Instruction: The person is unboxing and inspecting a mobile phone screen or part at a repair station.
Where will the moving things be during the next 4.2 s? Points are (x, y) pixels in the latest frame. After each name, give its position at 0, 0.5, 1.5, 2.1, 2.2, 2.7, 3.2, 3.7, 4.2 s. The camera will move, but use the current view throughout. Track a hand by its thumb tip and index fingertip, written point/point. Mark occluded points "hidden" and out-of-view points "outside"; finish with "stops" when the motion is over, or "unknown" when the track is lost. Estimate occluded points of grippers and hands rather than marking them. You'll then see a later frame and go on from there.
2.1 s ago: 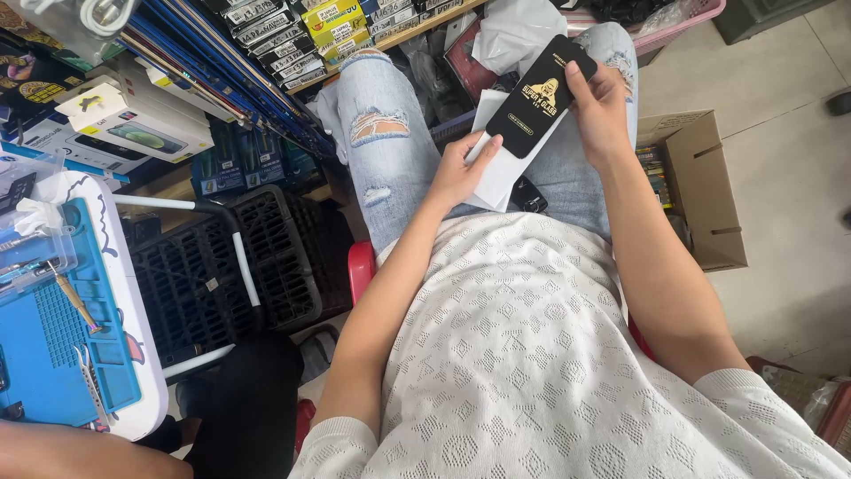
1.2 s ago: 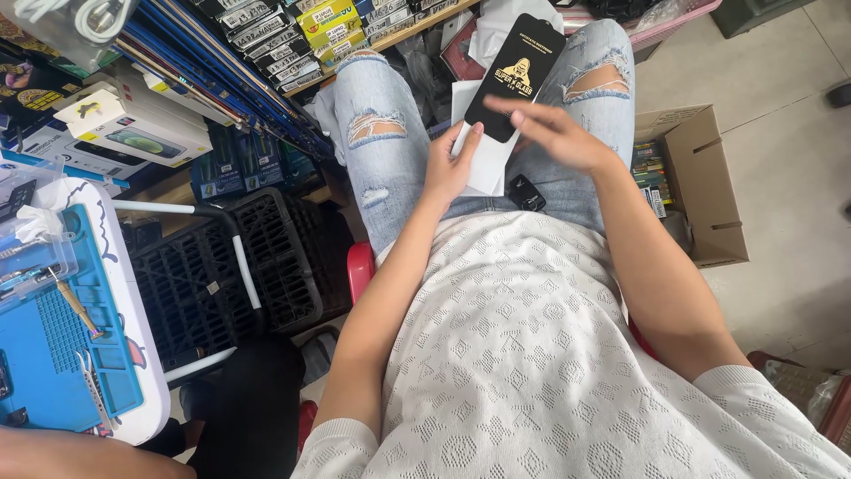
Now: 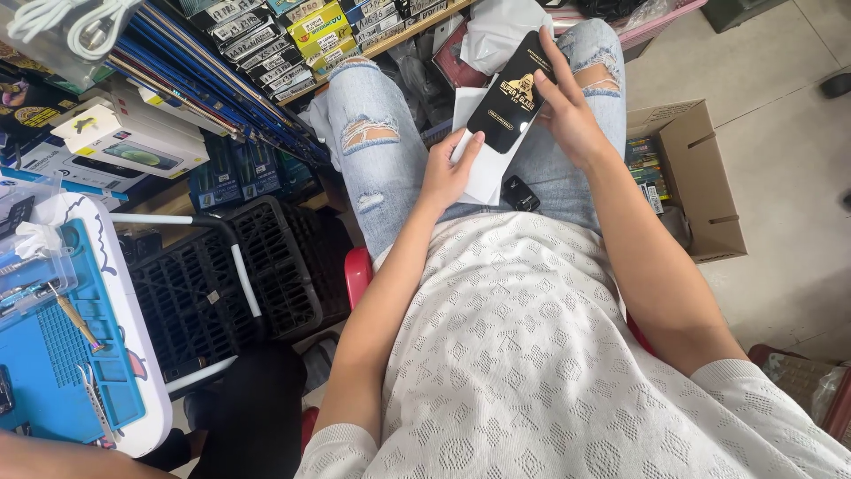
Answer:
black screen protector with gold logo: (513, 92) (506, 80) (489, 74) (506, 83) (511, 87) (500, 81) (511, 91) (506, 85) (515, 95)
stack of white paper sleeves: (465, 105) (454, 104) (440, 104) (455, 104) (459, 106) (448, 105) (462, 106) (454, 105) (465, 109)
left hand: (480, 136)/(484, 151) (474, 127)/(481, 143) (462, 125)/(470, 134) (474, 131)/(481, 143) (476, 134)/(485, 142) (467, 130)/(473, 143) (477, 135)/(484, 147) (475, 130)/(481, 142) (480, 138)/(483, 155)
right hand: (536, 72)/(543, 31) (490, 145)/(468, 123) (487, 154)/(465, 134) (538, 76)/(538, 36) (539, 75)/(556, 24) (489, 160)/(463, 122) (533, 77)/(546, 31) (487, 156)/(466, 122) (529, 82)/(540, 35)

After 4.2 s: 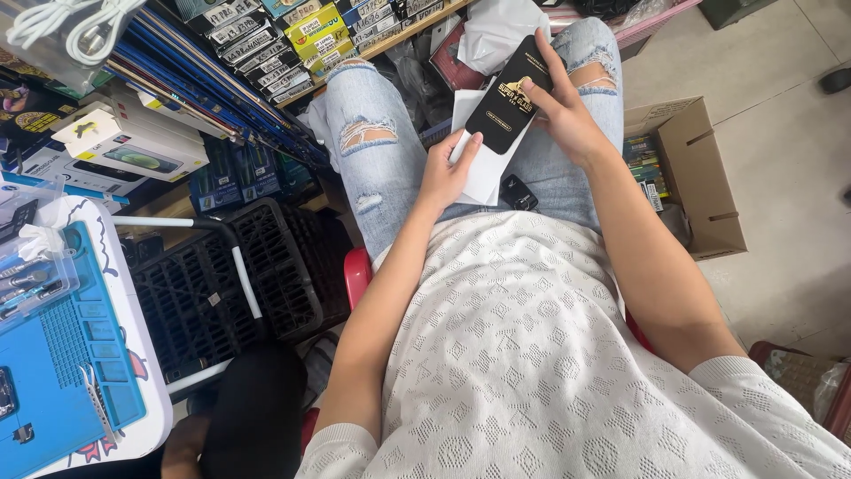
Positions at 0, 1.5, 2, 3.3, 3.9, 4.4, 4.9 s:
black screen protector with gold logo: (512, 93) (506, 100) (503, 110) (534, 63) (512, 77) (530, 57) hidden
white paper sleeve: (484, 173) (481, 177) (482, 186) (486, 158) (487, 155) (491, 135) (486, 133)
left hand: (478, 137)/(481, 154) (474, 117)/(478, 120) (485, 119)/(492, 121) (481, 128)/(485, 126) (478, 123)/(484, 130) (481, 137)/(482, 134) (475, 128)/(481, 128)
right hand: (526, 80)/(537, 33) (509, 98)/(511, 96) (505, 110)/(505, 104) (538, 73)/(538, 63) (506, 94)/(508, 93) (526, 81)/(556, 26) (503, 108)/(510, 90)

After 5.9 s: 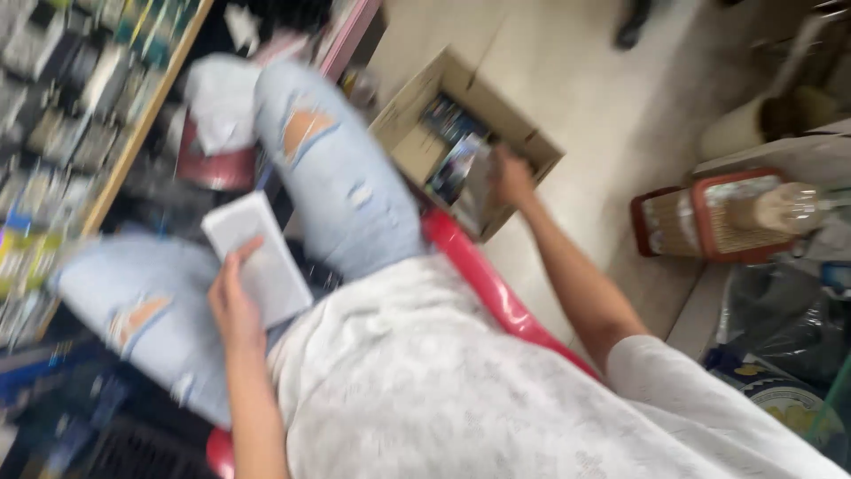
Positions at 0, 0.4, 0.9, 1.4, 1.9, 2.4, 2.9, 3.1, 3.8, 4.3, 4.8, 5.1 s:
black screen protector with gold logo: hidden hidden hidden hidden hidden hidden (243, 170) (229, 171) (237, 198) (202, 203) (223, 203) (215, 208)
white paper sleeve: (261, 261) (266, 257) (256, 255) (270, 237) (245, 244) (257, 249) (254, 255) (252, 254) (271, 283) (257, 283) (270, 282) (265, 284)
stack of white paper sleeves: (261, 261) (266, 257) (256, 255) (265, 242) (193, 247) (206, 249) (204, 244) (200, 245) (202, 245) (180, 253) (194, 241) (189, 248)
left hand: (234, 254)/(258, 241) (234, 248)/(262, 238) (231, 253)/(248, 234) (264, 236)/(257, 221) (235, 260)/(210, 239) (254, 259)/(250, 247) (249, 269)/(254, 251) (246, 266)/(249, 248) (233, 267)/(255, 261) (219, 260)/(228, 248) (236, 257)/(246, 250) (231, 259)/(244, 253)
right hand: (493, 178)/(493, 158) (475, 217)/(473, 209) (404, 107)/(396, 105) (264, 172)/(259, 160) (241, 188)/(234, 179) (246, 185)/(250, 202) (251, 152)/(247, 156) (241, 177)/(239, 177) (244, 163)/(249, 166) (219, 253)/(188, 244) (225, 173)/(198, 153) (220, 213)/(182, 181)

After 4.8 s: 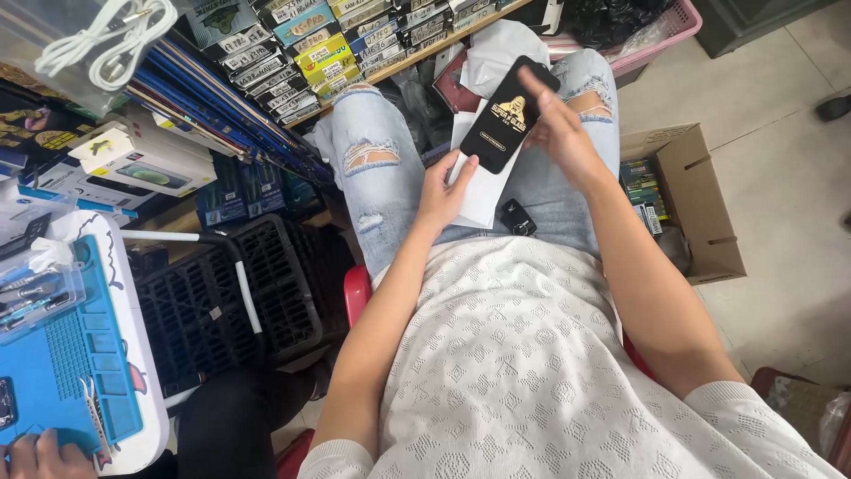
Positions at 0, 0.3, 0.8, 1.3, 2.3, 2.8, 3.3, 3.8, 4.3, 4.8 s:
black screen protector with gold logo: (509, 114) (505, 113) (510, 114) (502, 113) (491, 104) (502, 114) (486, 107) (495, 109) (499, 112) (510, 122)
stack of white paper sleeves: (461, 128) (458, 129) (462, 128) (455, 129) (444, 126) (456, 129) (441, 130) (449, 129) (452, 130) (464, 131)
left hand: (480, 158)/(481, 159) (480, 156)/(482, 160) (482, 154)/(482, 161) (471, 157)/(478, 156) (466, 152)/(466, 150) (481, 155)/(478, 151) (464, 153)/(463, 150) (475, 151)/(473, 150) (468, 156)/(464, 173) (476, 162)/(482, 164)
right hand: (543, 93)/(525, 69) (513, 118)/(505, 81) (503, 126)/(485, 114) (484, 153)/(473, 111) (484, 177)/(464, 141) (525, 112)/(529, 71) (485, 171)/(466, 144) (511, 127)/(503, 94) (486, 174)/(466, 136) (520, 117)/(514, 83)

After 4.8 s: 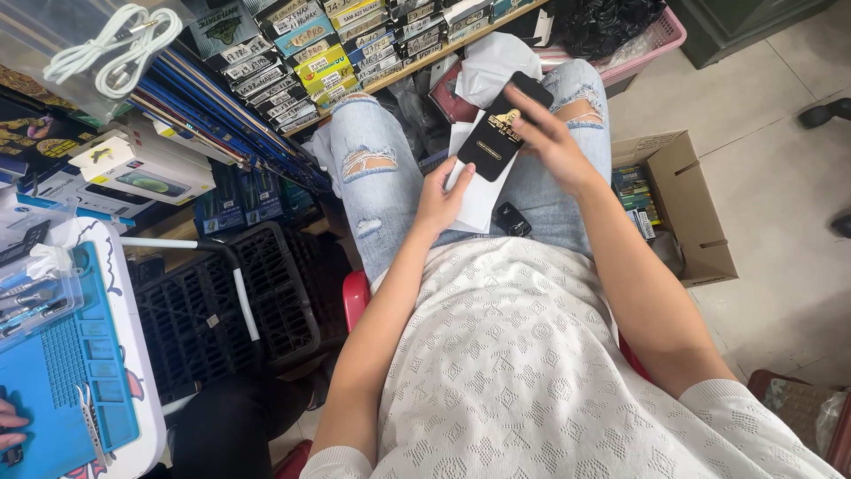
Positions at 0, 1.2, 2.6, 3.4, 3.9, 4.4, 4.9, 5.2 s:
black screen protector with gold logo: (504, 126) (502, 126) (535, 92) (511, 113) (507, 115) (491, 122) hidden hidden
white paper sleeve: (479, 200) (476, 199) (478, 187) (481, 188) (479, 187) stops
right hand: (513, 121)/(506, 90) (525, 113)/(536, 71) (546, 97)/(548, 91) (515, 125)/(509, 123) (509, 130)/(527, 83) (495, 144)/(499, 107) (485, 156)/(479, 142) (490, 152)/(483, 138)

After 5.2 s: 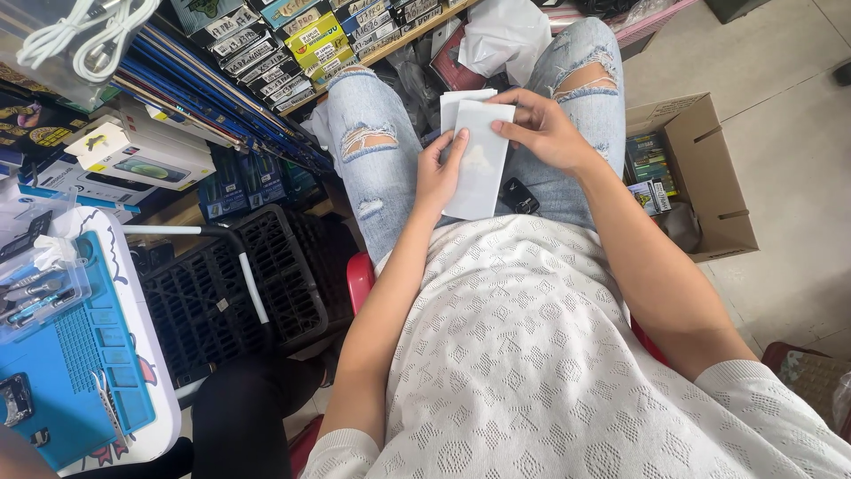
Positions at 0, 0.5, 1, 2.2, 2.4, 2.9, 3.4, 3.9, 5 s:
black screen protector with gold logo: hidden hidden hidden hidden hidden hidden hidden (545, 64) (498, 95)
white paper sleeve: (479, 160) (680, 57) (645, 225) hidden hidden hidden hidden hidden hidden
stack of white paper sleeves: (451, 106) (481, 155) (481, 157) (477, 152) (479, 154) (486, 147) (490, 155) (492, 148) (470, 167)
left hand: (464, 132)/(475, 133) (479, 143)/(491, 144) (477, 144)/(490, 144) (477, 147)/(474, 129) (484, 149)/(475, 120) (485, 146)/(487, 150) (492, 149)/(491, 156) (479, 148)/(488, 149) (462, 138)/(473, 140)
right hand: (494, 125)/(487, 109) (728, 71)/(767, 43) (665, 229)/(675, 218) (550, 83)/(544, 71) (496, 110)/(495, 96) (518, 103)/(514, 92) (516, 105)/(513, 110) (564, 59)/(561, 54) (496, 124)/(479, 90)

